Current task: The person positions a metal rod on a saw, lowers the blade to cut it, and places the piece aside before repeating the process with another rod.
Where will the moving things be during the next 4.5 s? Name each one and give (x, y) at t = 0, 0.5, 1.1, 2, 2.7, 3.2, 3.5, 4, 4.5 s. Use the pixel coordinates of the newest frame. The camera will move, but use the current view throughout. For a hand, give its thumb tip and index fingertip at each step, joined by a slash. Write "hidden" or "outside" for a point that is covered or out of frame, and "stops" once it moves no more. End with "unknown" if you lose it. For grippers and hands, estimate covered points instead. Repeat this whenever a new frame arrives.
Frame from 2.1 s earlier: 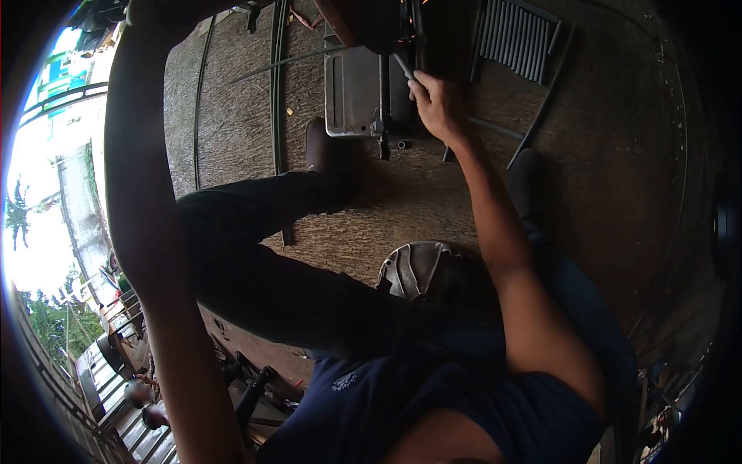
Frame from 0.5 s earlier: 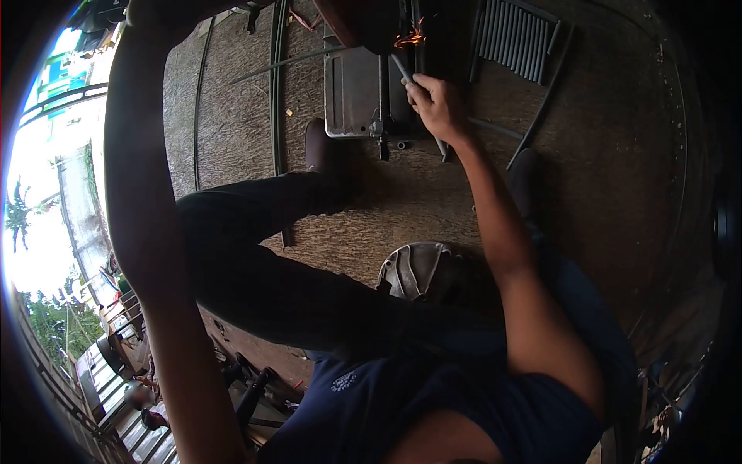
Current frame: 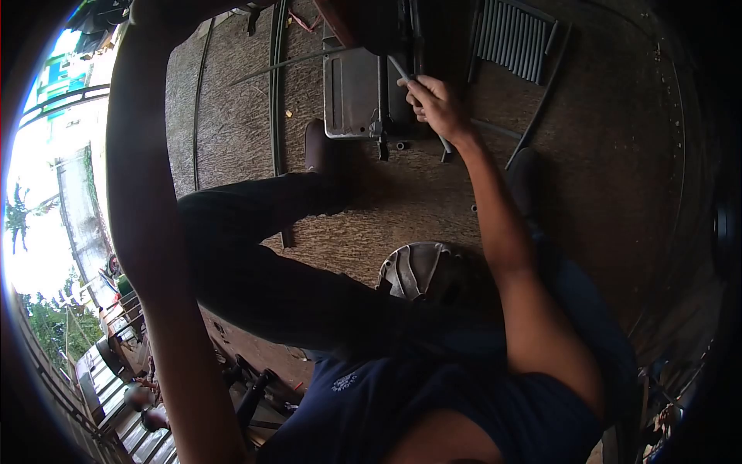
right hand: (407, 83)/(398, 90) (410, 79)/(406, 81) (405, 82)/(406, 85) (407, 79)/(410, 86) (410, 75)/(415, 75) (414, 77)/(415, 68) (408, 90)/(404, 98) (417, 90)/(412, 95) (415, 81)/(422, 72)

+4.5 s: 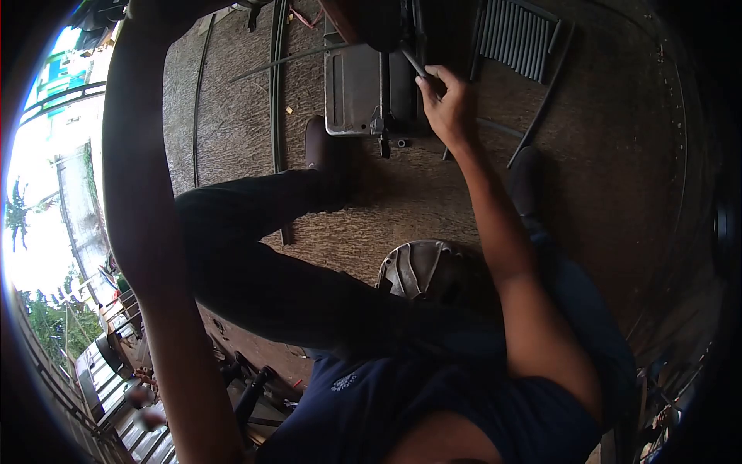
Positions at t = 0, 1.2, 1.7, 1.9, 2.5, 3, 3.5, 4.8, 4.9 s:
short grey metal rod: (435, 93) (423, 96) (421, 98) (425, 96) (424, 96) (421, 99) (428, 95) (421, 98) (421, 99)
right hand: (417, 78)/(424, 69) (405, 82)/(412, 72) (405, 79)/(404, 94) (410, 75)/(409, 77) (406, 75)/(411, 70) (405, 76)/(403, 95) (411, 77)/(415, 68) unknown

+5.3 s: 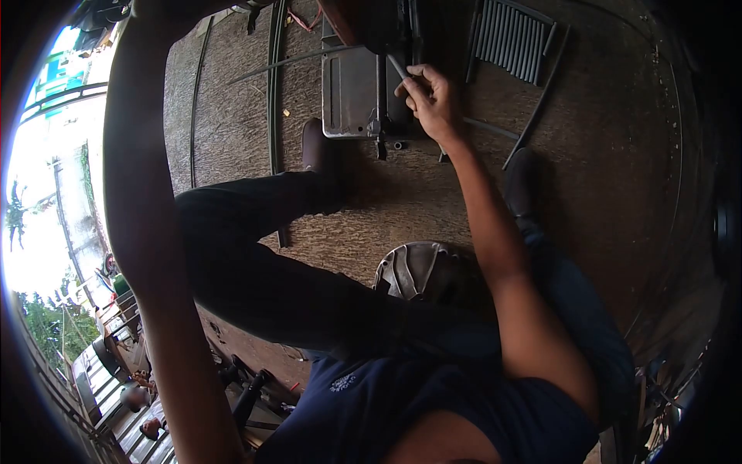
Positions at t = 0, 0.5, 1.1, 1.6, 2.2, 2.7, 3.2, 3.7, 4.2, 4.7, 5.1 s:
right hand: (404, 80)/(400, 76) (400, 80)/(395, 86) (406, 77)/(412, 71) (411, 79)/(411, 78) (406, 78)/(416, 74) (411, 78)/(412, 83) (411, 73)/(415, 78) (407, 80)/(410, 88) (408, 79)/(413, 74) unknown

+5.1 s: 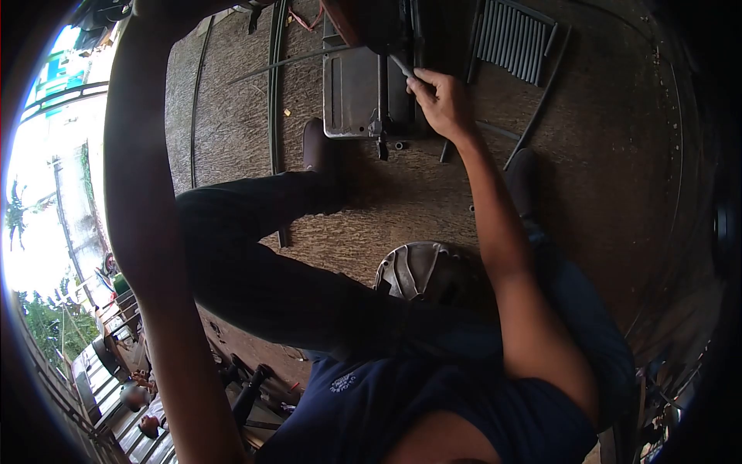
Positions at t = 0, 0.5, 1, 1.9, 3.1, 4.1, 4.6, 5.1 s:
short grey metal rod: (428, 95) (450, 60) (463, 43) (464, 48) (448, 57) (470, 61) (486, 101) (474, 86)
right hand: (407, 80)/(408, 76) (434, 56)/(436, 55) (424, 37)/(428, 32) (423, 41)/(429, 39) (428, 50)/(433, 44) (465, 43)/(460, 43) (485, 94)/(484, 94) (478, 94)/(477, 82)

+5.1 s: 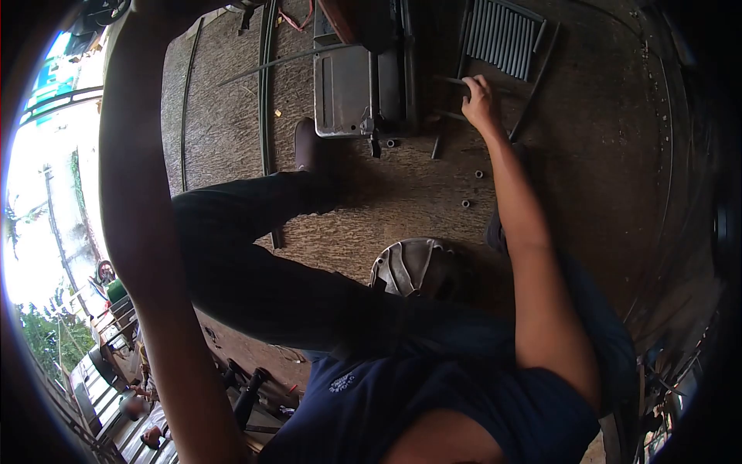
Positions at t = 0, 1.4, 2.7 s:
right hand: (468, 91)/(468, 79) (421, 76)/(415, 81) (405, 83)/(415, 79)

